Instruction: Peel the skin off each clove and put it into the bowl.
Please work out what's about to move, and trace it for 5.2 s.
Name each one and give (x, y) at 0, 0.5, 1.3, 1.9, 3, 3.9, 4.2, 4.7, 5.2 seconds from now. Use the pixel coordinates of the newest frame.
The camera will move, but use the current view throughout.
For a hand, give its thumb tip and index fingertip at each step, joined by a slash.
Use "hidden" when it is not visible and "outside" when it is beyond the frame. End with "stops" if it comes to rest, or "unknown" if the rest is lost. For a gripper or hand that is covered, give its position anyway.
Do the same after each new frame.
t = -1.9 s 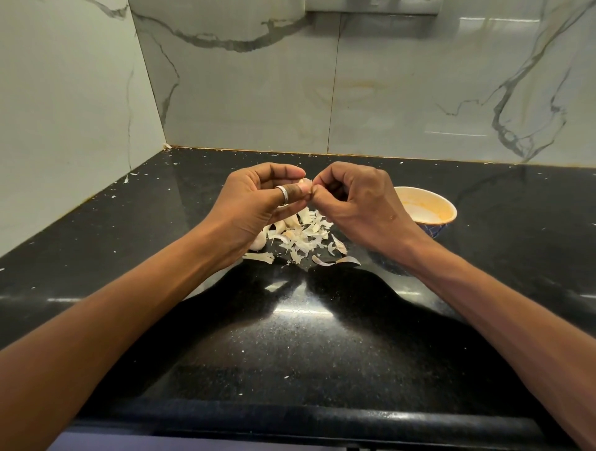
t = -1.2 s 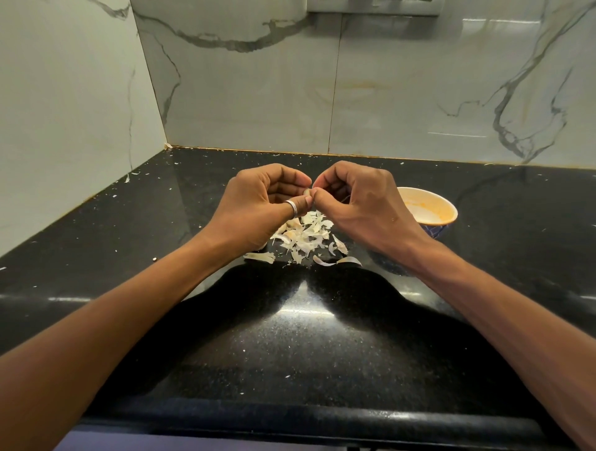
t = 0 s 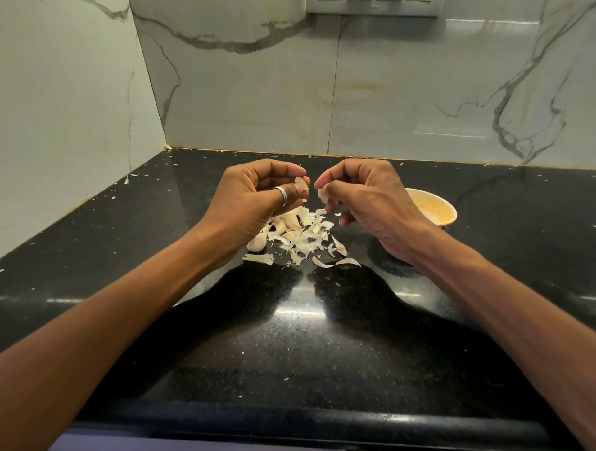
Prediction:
small garlic clove: (302, 185) (305, 188) (307, 193) (307, 197) (299, 190) (303, 194) (305, 193) (311, 185) (307, 189)
left hand: (299, 192)/(301, 175) (302, 193)/(304, 179) (301, 196)/(305, 184) (304, 205)/(306, 187) (298, 193)/(298, 183) (300, 192)/(303, 186) (299, 189)/(299, 187) (302, 190)/(303, 184) (301, 188)/(299, 188)
right hand: (327, 188)/(319, 189) (315, 189)/(312, 194) (312, 190)/(315, 198) (322, 180)/(323, 189) (314, 200)/(311, 202) (310, 194)/(303, 186) (312, 192)/(312, 186) (315, 186)/(315, 182) (312, 191)/(314, 186)

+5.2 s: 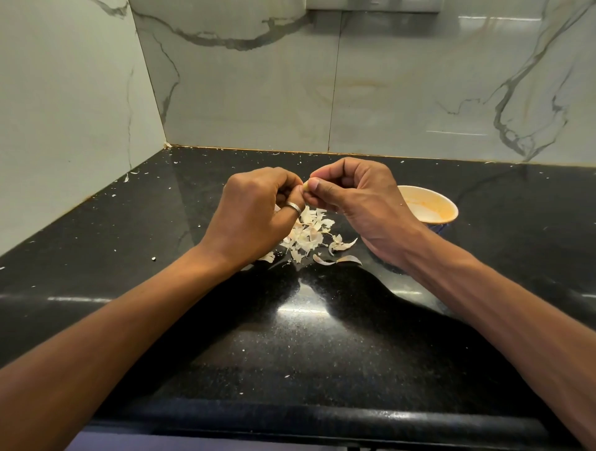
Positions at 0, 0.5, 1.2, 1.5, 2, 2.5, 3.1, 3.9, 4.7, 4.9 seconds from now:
small garlic clove: (307, 186) (309, 186) (317, 181) (317, 183) (324, 179) (375, 175) hidden hidden hidden hidden
slender garlic clove: hidden hidden hidden hidden hidden hidden hidden hidden (291, 232) (295, 214)
left hand: (302, 185)/(299, 185) (298, 184)/(299, 186) (280, 172)/(283, 184) (290, 182)/(282, 184) (265, 195)/(275, 196) (267, 198)/(278, 201) (252, 183)/(265, 188) (272, 165)/(272, 158) (296, 188)/(295, 192) (281, 190)/(295, 194)
right hand: (313, 188)/(315, 184) (312, 189)/(311, 181) (319, 184)/(315, 178) (319, 181)/(317, 178) (326, 176)/(324, 172) (381, 173)/(373, 171) (400, 177)/(393, 185) (296, 213)/(289, 216) (294, 226)/(287, 226) (292, 211)/(291, 205)

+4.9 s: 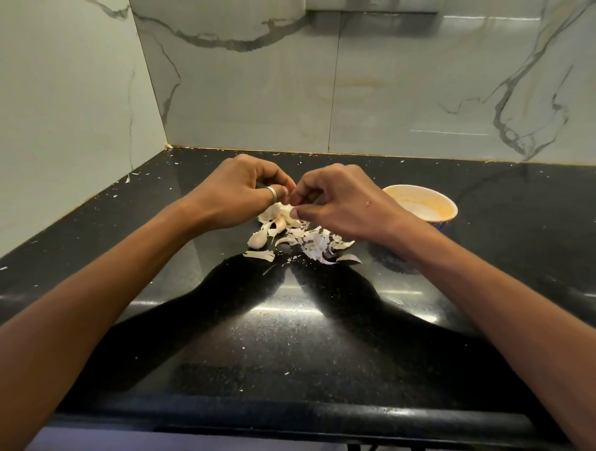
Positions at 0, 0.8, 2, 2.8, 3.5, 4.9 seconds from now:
slender garlic clove: (294, 213) (300, 180) (300, 175) (299, 179) (299, 187) (302, 194)
left hand: (281, 189)/(295, 193) (295, 186)/(303, 182) (299, 191)/(314, 172) (297, 192)/(310, 179) (299, 196)/(314, 197) (300, 199)/(309, 197)
right hand: (292, 211)/(291, 205) (300, 182)/(301, 175) (304, 173)/(304, 174) (304, 174)/(303, 178) (305, 182)/(304, 189) (309, 184)/(309, 192)

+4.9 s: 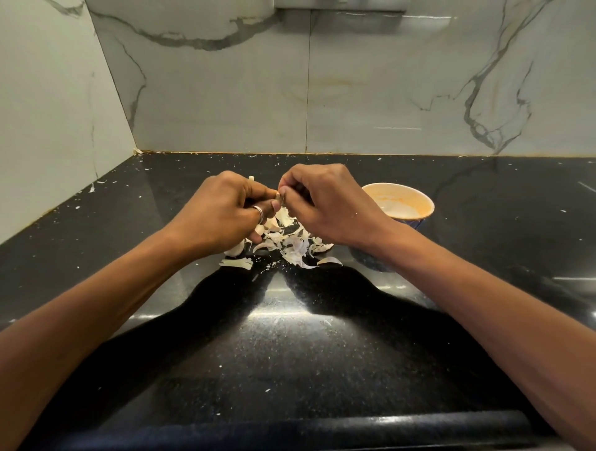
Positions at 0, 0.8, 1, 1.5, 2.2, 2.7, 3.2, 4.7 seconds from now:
slender garlic clove: (278, 197) (281, 190) (280, 191) (276, 189) (272, 192) (275, 191) (278, 184) (279, 184)
left hand: (276, 202)/(286, 200) (281, 197)/(283, 193) (282, 199)/(280, 194) (279, 195)/(276, 192) (273, 205)/(272, 202) (275, 202)/(276, 203) (285, 194)/(283, 190) (273, 187)/(279, 188)
right hand: (285, 187)/(286, 195) (287, 190)/(287, 188) (288, 188)/(288, 191) (279, 183)/(281, 190) (282, 186)/(276, 194) (282, 182)/(275, 194) (287, 179)/(280, 191) (284, 179)/(280, 182)

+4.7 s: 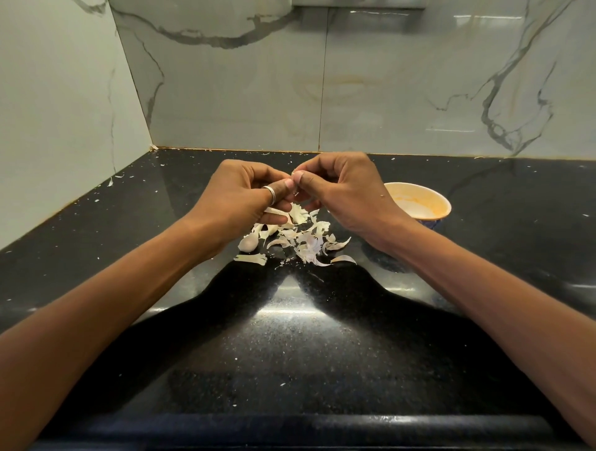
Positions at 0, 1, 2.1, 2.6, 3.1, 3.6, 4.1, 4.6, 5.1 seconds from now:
slender garlic clove: (294, 181) (295, 199) (291, 200) (293, 189) (294, 191) (294, 190) (296, 190) (300, 185) (292, 169)
left hand: (289, 184)/(295, 185) (294, 205)/(296, 206) (285, 205)/(290, 205) (293, 196)/(293, 196) (293, 201)/(293, 200) (293, 197)/(295, 196) (292, 194)/(295, 191) (293, 192)/(297, 189) (290, 174)/(296, 174)
right hand: (299, 176)/(295, 180) (300, 193)/(293, 203) (298, 195)/(293, 204) (302, 191)/(293, 195) (301, 187)/(297, 195) (303, 189)/(294, 196) (304, 191)/(300, 199) (305, 187)/(302, 196) (304, 183)/(305, 194)

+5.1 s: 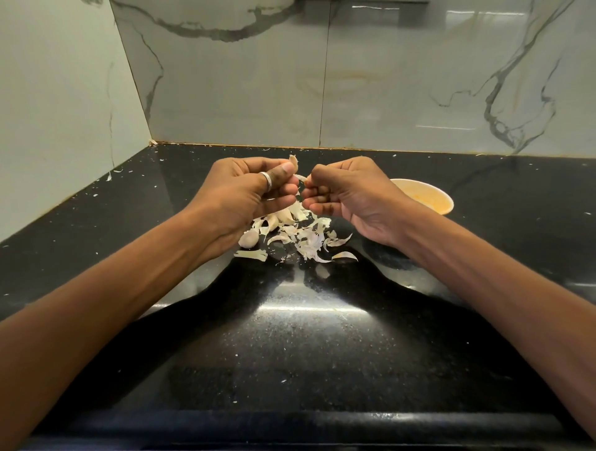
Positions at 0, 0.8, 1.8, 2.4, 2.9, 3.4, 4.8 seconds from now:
slender garlic clove: (293, 165) (292, 164) (292, 161) (287, 154) (290, 158) (294, 165) (298, 169)
left hand: (291, 169)/(297, 169) (291, 162)/(296, 172) (290, 159)/(297, 166) (287, 150)/(295, 156) (289, 157)/(293, 160) (292, 163)/(297, 170) (290, 168)/(294, 166)
right hand: (306, 179)/(306, 190) (303, 158)/(301, 184) (298, 163)/(290, 183) (298, 195)/(295, 200) (288, 176)/(292, 180) (308, 168)/(306, 175) (295, 177)/(300, 174)

